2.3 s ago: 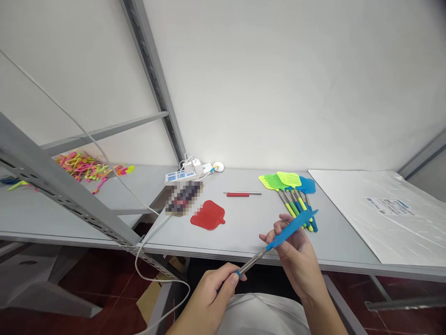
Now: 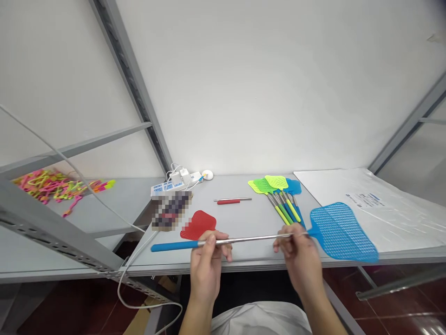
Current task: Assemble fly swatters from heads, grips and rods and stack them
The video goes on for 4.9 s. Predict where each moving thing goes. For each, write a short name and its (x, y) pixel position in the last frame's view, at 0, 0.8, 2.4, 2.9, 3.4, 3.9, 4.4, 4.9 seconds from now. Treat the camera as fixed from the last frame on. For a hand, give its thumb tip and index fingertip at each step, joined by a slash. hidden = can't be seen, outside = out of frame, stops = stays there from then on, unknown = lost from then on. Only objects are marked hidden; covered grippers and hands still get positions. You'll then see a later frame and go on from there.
blue telescopic fly swatter: (268, 237) (280, 232) (262, 226) (271, 230) (270, 234) (256, 229) (273, 235) (280, 242)
left hand: (217, 236)/(229, 239) (151, 235)/(159, 246) unknown
right hand: (289, 227)/(286, 246) (349, 212)/(348, 232) (316, 210)/(312, 226) (363, 214)/(343, 219) (358, 215)/(339, 214) (304, 215)/(289, 214) (355, 216)/(334, 208) (312, 226)/(292, 221)

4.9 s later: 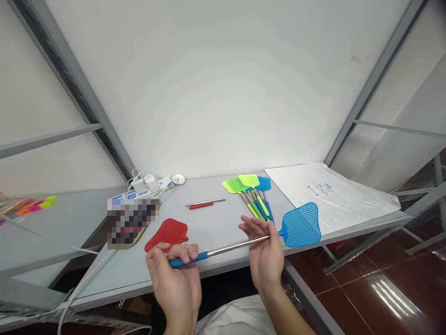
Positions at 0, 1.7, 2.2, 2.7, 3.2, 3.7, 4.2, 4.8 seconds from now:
blue telescopic fly swatter: (247, 242) (275, 193) (255, 199) stops
red handle grip: (201, 206) (201, 206) (201, 206) (201, 206) (196, 211) (207, 216) (197, 236) (203, 250)
telescopic metal rod: (206, 202) (206, 202) (206, 202) (206, 202) (196, 209) (220, 226) (209, 240) (298, 230)
left hand: (161, 248)/(168, 250) (228, 224)/(232, 220) unknown
right hand: (273, 222)/(256, 220) (272, 205)/(274, 205) (255, 200)/(257, 200) (244, 197)/(246, 196) (201, 211)/(200, 209) (211, 224)/(212, 227) (199, 243)/(205, 248) (299, 212)/(294, 233)

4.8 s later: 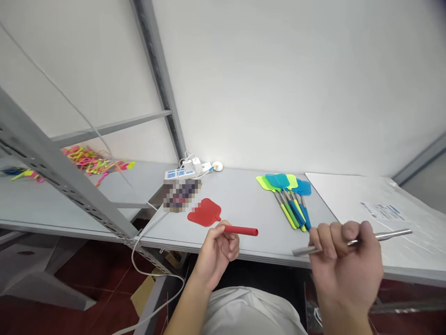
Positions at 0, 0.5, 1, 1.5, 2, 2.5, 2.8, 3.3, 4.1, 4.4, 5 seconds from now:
red swatter head: (205, 212) (205, 212) (205, 212) (205, 212) (205, 212) (205, 212) (205, 212) (205, 212) (258, 209) (297, 218) (305, 215)
red handle grip: (240, 230) (270, 246) (274, 259) (259, 255) (257, 254) (253, 261) (239, 253) (186, 230) (204, 237) (223, 245) (243, 228)
telescopic metal rod: (353, 242) (365, 248) (356, 248) (287, 232) (289, 243) (282, 258) (261, 249) (194, 209) (219, 223) (242, 234) (254, 224)
left hand: (224, 226)/(228, 240) (254, 237)/(262, 255) (274, 266)/(274, 283) (269, 256)/(269, 268) (247, 239)/(261, 242) (229, 234)/(256, 246) (233, 229)/(247, 243) (191, 224)/(199, 230) (214, 229)/(217, 244) (237, 239)/(237, 254) (248, 228)/(248, 225)
right hand: (357, 223)/(347, 243) (382, 226)/(361, 242) (377, 228)/(352, 247) (289, 220)/(274, 230) (317, 212)/(314, 232) (312, 226)/(300, 257) (283, 219)/(275, 249) (200, 198)/(197, 191) (253, 206)/(256, 206) (302, 220)/(292, 223) (309, 217)/(303, 220)

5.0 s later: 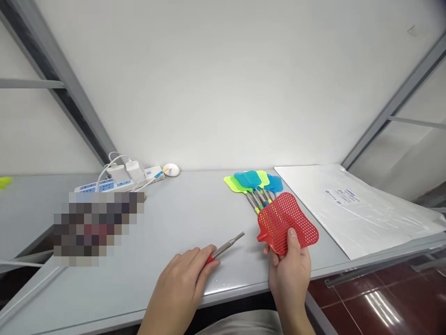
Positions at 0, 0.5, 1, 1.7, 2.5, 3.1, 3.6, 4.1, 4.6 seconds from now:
red swatter head: (286, 224) (272, 225) (275, 224) (273, 226) (280, 250) (303, 251) (341, 277) (334, 245) (350, 244)
red handle grip: (207, 262) (207, 263) (207, 266) (207, 275) (179, 284) (51, 305) (135, 290) (37, 332) outside
telescopic metal rod: (223, 248) (225, 251) (225, 252) (224, 262) (229, 264) (204, 266) (253, 276) (230, 265) (252, 255)
left hand: (215, 261)/(216, 252) (215, 264)/(215, 262) (216, 265)/(216, 262) (215, 277)/(216, 268) (204, 274)/(218, 262) (121, 284)/(140, 278) (168, 276)/(186, 275) (114, 297)/(141, 286) (57, 291)/(86, 284)
right hand: (292, 228)/(284, 232) (272, 230)/(268, 239) (274, 230)/(270, 241) (266, 236)/(266, 256) (251, 250)/(245, 254) (275, 245)/(271, 247) (240, 270)/(233, 273) (290, 240)/(282, 243) (316, 230)/(311, 237)

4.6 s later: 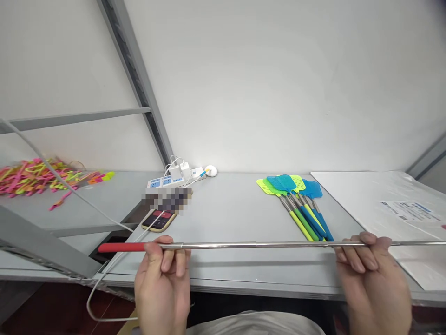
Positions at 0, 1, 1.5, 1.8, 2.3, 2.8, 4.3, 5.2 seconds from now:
red swatter head: (413, 242) outside outside outside outside outside (407, 245) (290, 180)
red handle grip: (127, 248) (123, 251) (132, 244) (138, 241) (147, 235) (173, 243) (266, 259) (313, 211)
telescopic metal rod: (293, 245) (272, 246) (257, 244) (248, 244) (292, 251) (296, 250) (322, 254) (302, 194)
left hand: (156, 240)/(169, 241) (153, 241)/(168, 243) (187, 237)/(192, 240) unknown
right hand: (367, 235)/(361, 242) (331, 237)/(317, 242) (331, 238)/(318, 243) (367, 238)/(353, 238) (417, 256)/(407, 260) (355, 245)/(345, 252) (292, 226)/(272, 214) (301, 198)/(305, 193)

